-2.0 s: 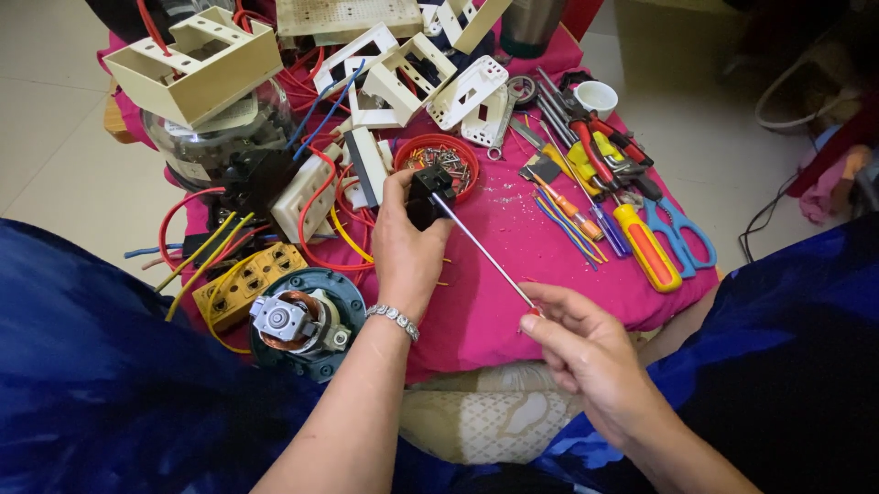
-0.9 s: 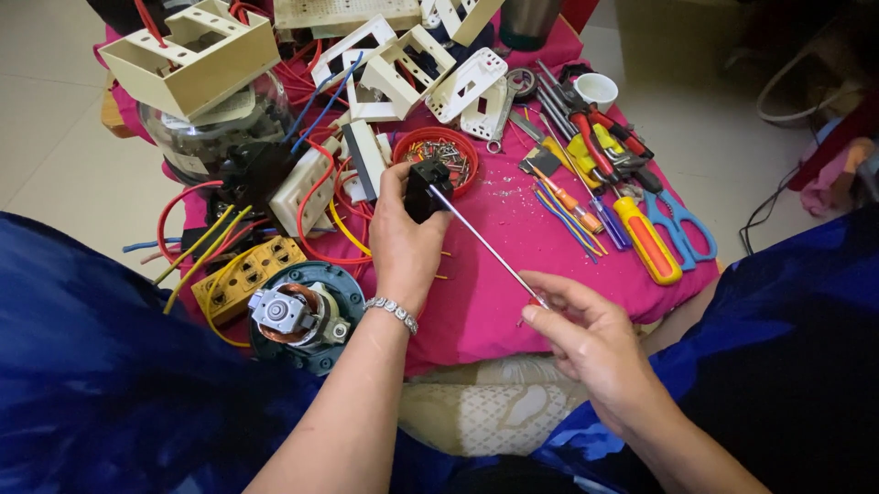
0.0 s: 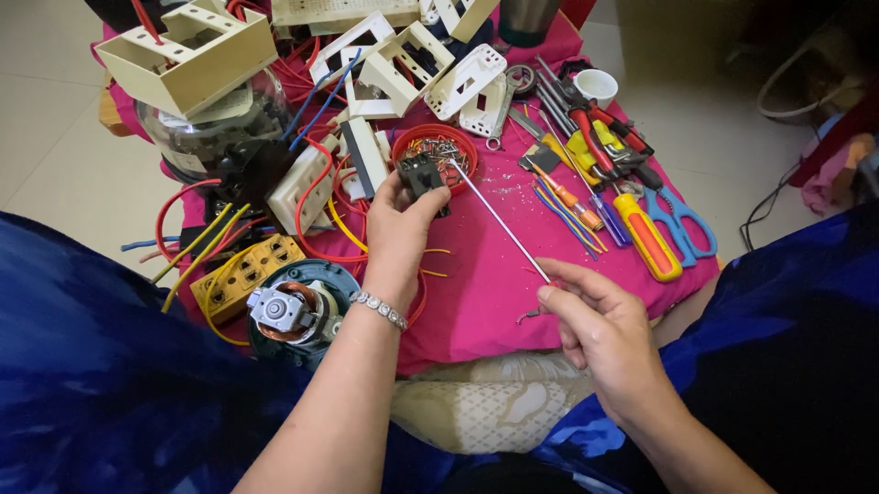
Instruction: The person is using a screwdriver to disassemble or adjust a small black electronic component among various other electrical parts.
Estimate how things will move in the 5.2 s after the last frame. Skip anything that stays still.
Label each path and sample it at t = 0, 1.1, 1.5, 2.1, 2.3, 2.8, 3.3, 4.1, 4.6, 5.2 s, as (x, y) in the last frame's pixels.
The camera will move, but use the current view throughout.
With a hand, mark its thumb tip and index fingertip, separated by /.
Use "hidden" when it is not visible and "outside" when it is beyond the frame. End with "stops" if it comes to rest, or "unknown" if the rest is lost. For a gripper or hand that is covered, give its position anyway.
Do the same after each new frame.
small black switch module: (422, 181) (426, 184) (425, 182) (426, 181) (425, 182) (426, 182) (409, 175) (427, 187) (443, 197) (458, 206)
long red-handled screwdriver: (530, 261) (515, 273) (515, 274) (512, 274) (509, 275) (512, 274) (532, 259) (495, 242) stops
short blue wire: (567, 214) (567, 214) (567, 214) (567, 214) (567, 214) (567, 214) (567, 214) (567, 214) (535, 199) (539, 201)
left hand: (440, 196)/(413, 169) (444, 211)/(411, 161) (442, 211)/(411, 158) (438, 211)/(417, 156) (438, 211)/(415, 157) (439, 212)/(418, 160) (426, 200)/(392, 151) (447, 207)/(414, 158) (463, 226)/(434, 172) (476, 237)/(453, 182)
right hand: (549, 294)/(538, 266) (537, 302)/(523, 279) (541, 297)/(517, 280) (529, 304)/(514, 280) (540, 300)/(517, 280) (543, 298)/(520, 280) (550, 302)/(543, 279) (566, 225)/(566, 226) (576, 222)/(571, 223) (567, 223)/(567, 224)

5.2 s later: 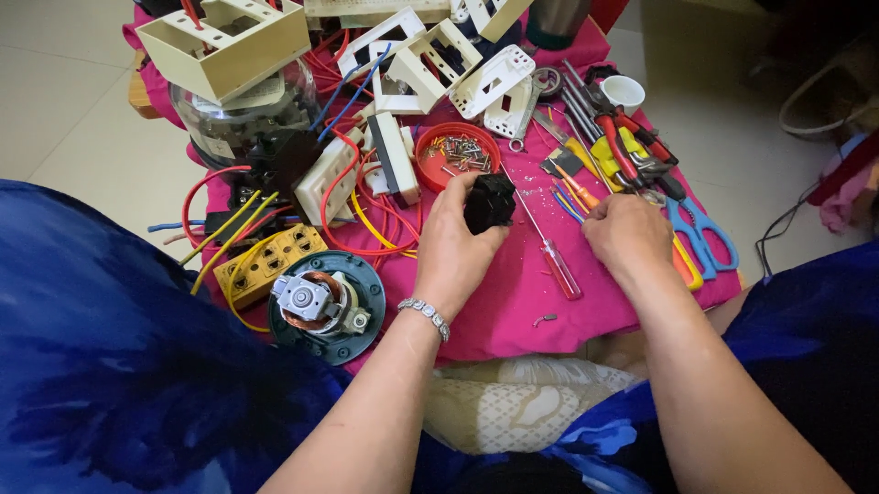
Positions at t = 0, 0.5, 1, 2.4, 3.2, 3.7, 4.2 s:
small black switch module: (489, 202) (490, 205) (497, 213) (503, 218) (524, 223) (526, 225) (510, 219)
short blue wire: (574, 200) (587, 183) (607, 149) (559, 158) (573, 165) (573, 158) (539, 137)
left hand: (505, 234)/(485, 177) (501, 237)/(490, 179) (504, 243)/(500, 189) (503, 252)/(501, 194) (540, 248)/(533, 192) (540, 251)/(530, 193) (520, 251)/(511, 188)
right hand: (592, 225)/(591, 225) (589, 205)/(596, 189) (610, 149)/(607, 137) (560, 157)/(555, 148) (552, 180)/(550, 188) (545, 187)/(544, 194) (519, 191)/(518, 186)

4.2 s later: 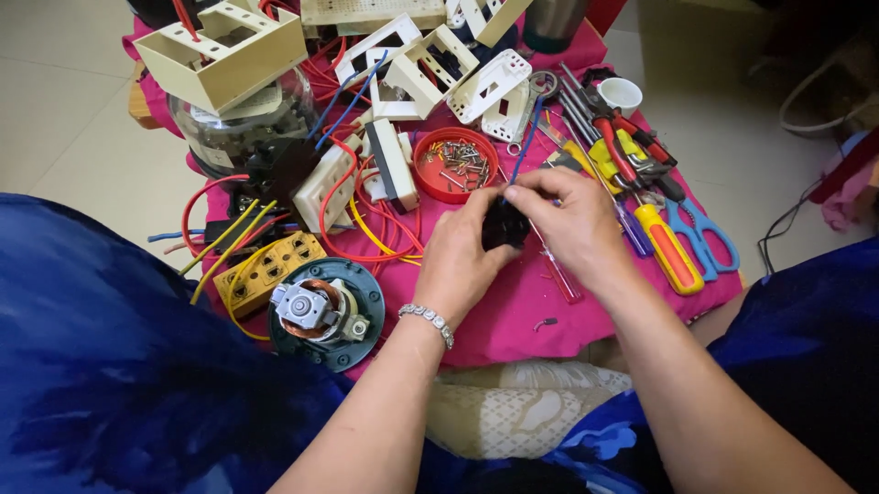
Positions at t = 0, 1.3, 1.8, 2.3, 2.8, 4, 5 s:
small black switch module: (504, 224) (501, 235) (486, 219) (495, 223) (493, 221) stops
long red-handled screwdriver: (544, 247) (529, 231) (571, 244) (604, 298) (593, 295) (596, 288) (581, 305)
short blue wire: (526, 144) (507, 166) (459, 144) (466, 142) (464, 140) (456, 144) (489, 147)
left hand: (515, 255)/(505, 193) (496, 220)/(497, 210) (469, 196)/(471, 193) (477, 195)/(479, 197) (475, 194)/(478, 193) (473, 194)/(474, 182) (480, 198)/(481, 187)
right hand: (513, 196)/(511, 190) (543, 257)/(551, 249) (586, 272)/(585, 262) (616, 344)/(612, 324) (604, 330)/(596, 315) (608, 322)/(604, 306) (591, 337)/(581, 317)

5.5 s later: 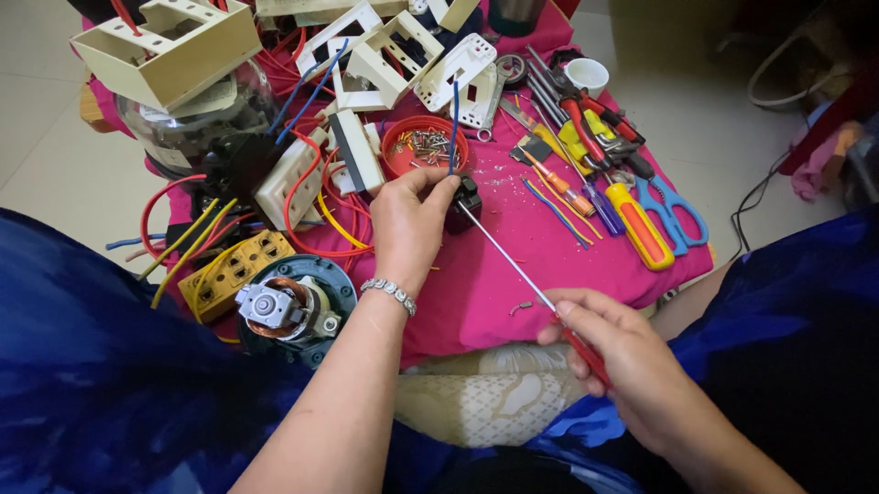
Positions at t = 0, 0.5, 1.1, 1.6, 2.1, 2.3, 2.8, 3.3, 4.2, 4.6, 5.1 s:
long red-handled screwdriver: (538, 292) (531, 295) (528, 301) (527, 302) (525, 306) (525, 308) (530, 307) (534, 308) (532, 305) stops
short blue wire: (455, 128) (452, 126) (456, 132) (461, 132) (461, 135) stops
right hand: (569, 304)/(542, 300) (558, 309)/(527, 316) (549, 315)/(532, 318) (538, 330)/(533, 325) (542, 328)/(529, 328) (552, 318)/(515, 321) (558, 317)/(531, 330) (563, 307)/(519, 310) (563, 313)/(521, 308) (535, 322)/(524, 298) (562, 301)/(565, 324)

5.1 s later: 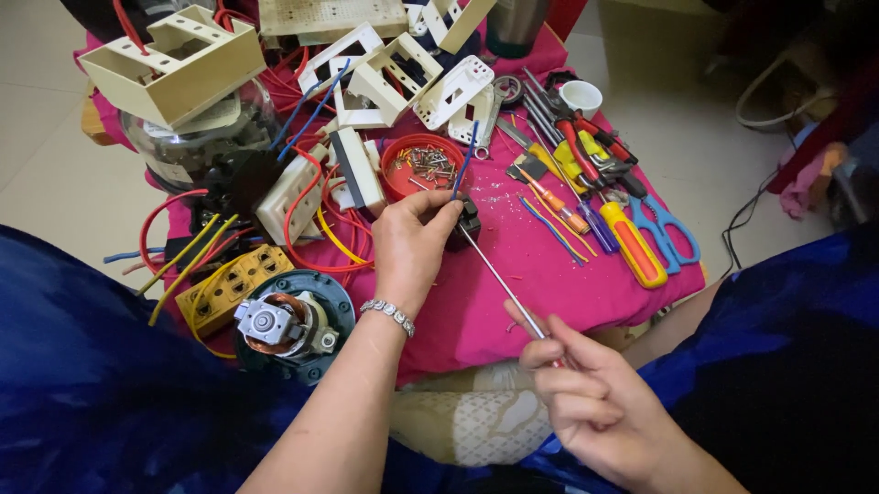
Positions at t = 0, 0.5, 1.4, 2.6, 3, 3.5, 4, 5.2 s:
small black switch module: (466, 221) (465, 222) (462, 225) (461, 220) (462, 222) (459, 213) (433, 212) (444, 225)
long red-handled screwdriver: (530, 318) (526, 322) (519, 328) (526, 322) (522, 326) (516, 319) (537, 279) (508, 229)
short blue wire: (467, 158) (469, 162) (457, 159) (457, 152) (462, 157) (453, 147) (408, 132) (409, 147)
left hand: (453, 209)/(451, 198) (453, 211)/(451, 202) (450, 214)/(446, 187) (451, 210)/(449, 192) (453, 213)/(447, 194) (447, 205)/(440, 186) (418, 192)/(416, 180) (429, 196)/(427, 187)
right hand: (560, 320)/(564, 344) (542, 329)/(501, 307) (528, 328)/(499, 336) (546, 323)/(504, 306) (539, 325)/(495, 304) (531, 323)/(489, 302) (543, 306)/(526, 282) (516, 245)/(529, 234)

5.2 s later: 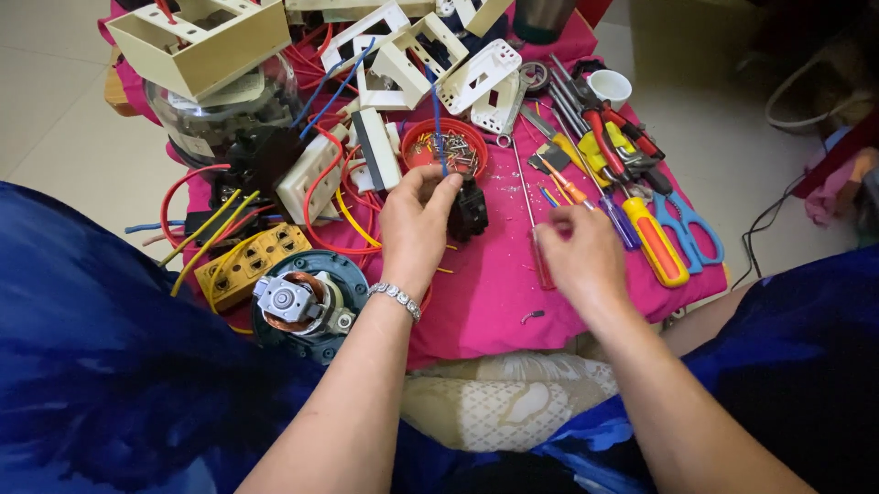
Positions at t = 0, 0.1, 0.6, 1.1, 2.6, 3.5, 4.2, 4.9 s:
small black switch module: (468, 210) (469, 206) (477, 209) (480, 208) (464, 205) (469, 197) (472, 196) (480, 196)
long red-handled screwdriver: (532, 220) (532, 220) (532, 220) (532, 220) (552, 227) (551, 281) (559, 283) (549, 300)
short blue wire: (438, 129) (454, 121) (477, 138) (485, 143) (422, 123) (448, 120) (461, 125) (481, 141)
short blue wire: (551, 199) (555, 203) (567, 194) hidden (575, 206) stops
left hand: (456, 180)/(453, 171) (462, 184)/(456, 169) (477, 196)/(471, 182) (490, 213)/(476, 183) (458, 184)/(452, 167) (460, 185)/(460, 155) (471, 188)/(463, 151) (479, 200)/(470, 153)
right hand: (539, 234)/(552, 224) (571, 222)/(580, 216) (582, 223)/(587, 220) (562, 193)/(561, 172) (561, 248)/(555, 235) (574, 288)/(540, 273) (547, 308)/(552, 264) (550, 303)/(529, 312)

